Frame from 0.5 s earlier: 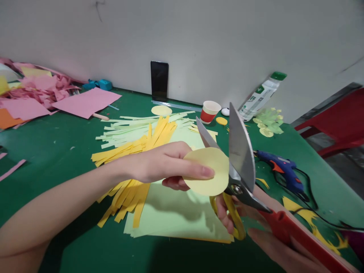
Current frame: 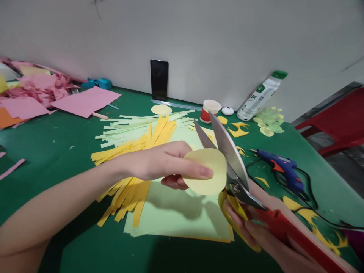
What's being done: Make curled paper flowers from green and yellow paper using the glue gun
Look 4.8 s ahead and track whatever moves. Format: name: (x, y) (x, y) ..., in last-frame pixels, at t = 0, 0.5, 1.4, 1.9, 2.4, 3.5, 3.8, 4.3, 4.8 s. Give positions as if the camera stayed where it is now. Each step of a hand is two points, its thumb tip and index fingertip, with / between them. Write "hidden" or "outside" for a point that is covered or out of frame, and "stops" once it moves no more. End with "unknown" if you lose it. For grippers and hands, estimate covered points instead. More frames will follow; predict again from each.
red and yellow handled scissors: hidden (234, 191) (222, 212) stops
pale yellow paper circles: (205, 171) (187, 131) (189, 125) (183, 120) (186, 124) (198, 150) (208, 162) (179, 151) (178, 150)
pale yellow paper ring offcut: hidden (184, 164) (183, 165) (187, 163) (236, 135) (236, 141) stops
left hand: (222, 180)/(176, 183) (199, 139)/(162, 138) (206, 133)/(170, 142) (196, 124)/(160, 136) (200, 128)/(170, 140) (206, 152)/(183, 164) (215, 164)/(191, 175) (180, 147)/(173, 151) (170, 133)/(171, 129)

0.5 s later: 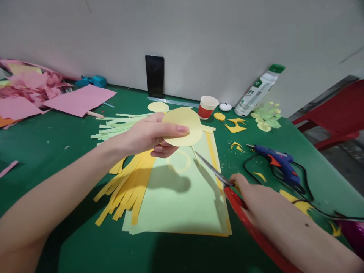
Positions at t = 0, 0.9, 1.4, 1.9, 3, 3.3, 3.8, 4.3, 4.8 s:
red and yellow handled scissors: (232, 187) (221, 207) stops
pale yellow paper circles: (183, 127) (186, 121) (180, 116) (184, 119) (197, 146) (207, 159) (177, 148) stops
pale yellow paper ring offcut: (180, 161) (180, 162) (184, 161) (234, 131) (234, 137) stops
small paper flower bud with stem: (195, 154) (195, 154) (195, 154) (195, 154) hidden hidden (192, 154) (197, 154) (204, 158)
left hand: (195, 135)/(156, 135) (201, 129)/(165, 139) (191, 120)/(154, 133) (195, 124)/(166, 137) (203, 148)/(180, 161) (211, 160)/(188, 172) (177, 144)/(170, 149) (167, 130)/(168, 126) (148, 114)/(146, 112)
right hand: (241, 195)/(234, 199) (182, 173)/(178, 156) (176, 155)/(180, 151) (233, 123)/(234, 121) (223, 126)/(215, 129) (212, 157)/(215, 161) (191, 152)/(195, 156) (191, 141)/(194, 147) (198, 148)/(202, 156)

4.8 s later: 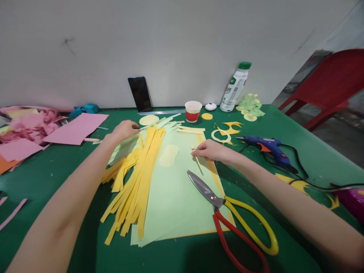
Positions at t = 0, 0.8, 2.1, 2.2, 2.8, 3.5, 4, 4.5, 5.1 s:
light green paper strip: hidden hidden (145, 110) (158, 130) (228, 169) (233, 156) (236, 155) (282, 164) (200, 206)
light green paper strip: hidden hidden (161, 138) (161, 138) (161, 138) (155, 136) (146, 129) hidden hidden
left hand: (140, 129)/(139, 127) (137, 130)/(137, 129) (140, 123)/(138, 124) (159, 137)/(157, 140) (208, 198)/(200, 207) (143, 131)/(143, 130) (145, 125)/(144, 124) (171, 134)/(174, 134) (193, 167)/(197, 168)
right hand: (190, 152)/(195, 158) (197, 156)/(200, 162) (197, 140)/(198, 154) (191, 141)/(187, 159) (212, 123)/(202, 134) (215, 126)/(212, 132) (215, 126)/(213, 136) (225, 130)/(223, 149) (190, 173)/(196, 186)

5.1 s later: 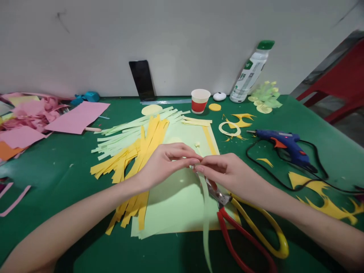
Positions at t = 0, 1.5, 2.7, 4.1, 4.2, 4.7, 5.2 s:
light green paper strip: (206, 205) (239, 207) (213, 227) (227, 221) (222, 226) (229, 220) (223, 219)
left hand: (198, 162)/(203, 163) (194, 163)/(206, 164) (202, 178)/(199, 183) (203, 179)/(201, 184) (203, 177)/(196, 182) (204, 182)/(204, 187) (200, 175)/(191, 182)
right hand: (195, 168)/(202, 183) (199, 166)/(199, 181) (192, 182)/(193, 183) (192, 185)/(194, 185) (191, 182)/(192, 183) (192, 182)/(196, 185) (190, 185)/(190, 182)

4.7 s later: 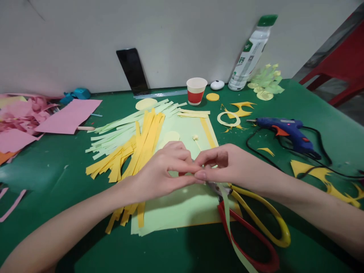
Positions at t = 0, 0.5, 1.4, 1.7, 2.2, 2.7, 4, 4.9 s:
red and yellow handled scissors: (224, 191) (224, 191) (224, 191) (224, 191) (224, 191) (224, 191) (224, 193) (234, 143)
light green paper strip: (228, 216) (222, 216) (222, 216) (255, 205) (246, 205) (253, 206) outside (249, 248)
left hand: (201, 177)/(201, 183) (196, 170)/(188, 178) (199, 173)/(188, 178) (199, 174)/(209, 181) (196, 166)/(195, 173) (200, 179)/(202, 186) outside (209, 228)/(202, 245)
right hand: (188, 178)/(193, 181) (186, 181)/(186, 178) (186, 184)/(189, 181) (192, 177)/(197, 179) (189, 186)/(187, 175) (189, 182)/(192, 182) (245, 219)/(242, 215) (242, 160)/(245, 157)

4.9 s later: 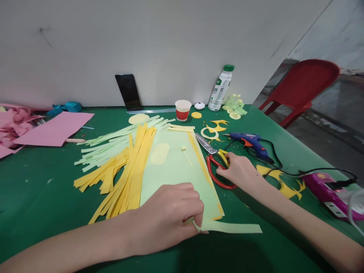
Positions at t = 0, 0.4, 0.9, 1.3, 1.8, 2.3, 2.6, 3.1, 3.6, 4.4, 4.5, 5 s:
light green paper strip: (225, 227) (190, 191) (203, 200) (210, 204) (211, 195) (209, 197) (204, 197) (211, 196) (208, 196) (205, 184) (207, 184) (184, 183)
left hand: (197, 219)/(191, 230) (186, 182)/(182, 191) (189, 175)/(186, 181) (193, 179)/(191, 184) (190, 181)/(188, 185) (190, 180)/(190, 183) (197, 180)/(181, 187) (193, 178)/(195, 181) (197, 183)/(192, 189) (191, 181)/(193, 186) (191, 182)/(196, 189) (191, 183)/(181, 188)
right hand: (221, 166)/(224, 164) (190, 185)/(188, 184) (182, 183)/(183, 184) (184, 188)/(186, 186) (180, 186)/(182, 185) (183, 188)/(182, 184) (179, 188)/(183, 189) (182, 181)/(185, 183) (185, 189)/(186, 189) (184, 183)/(186, 184) (186, 185)/(189, 185) (178, 187)/(182, 186)

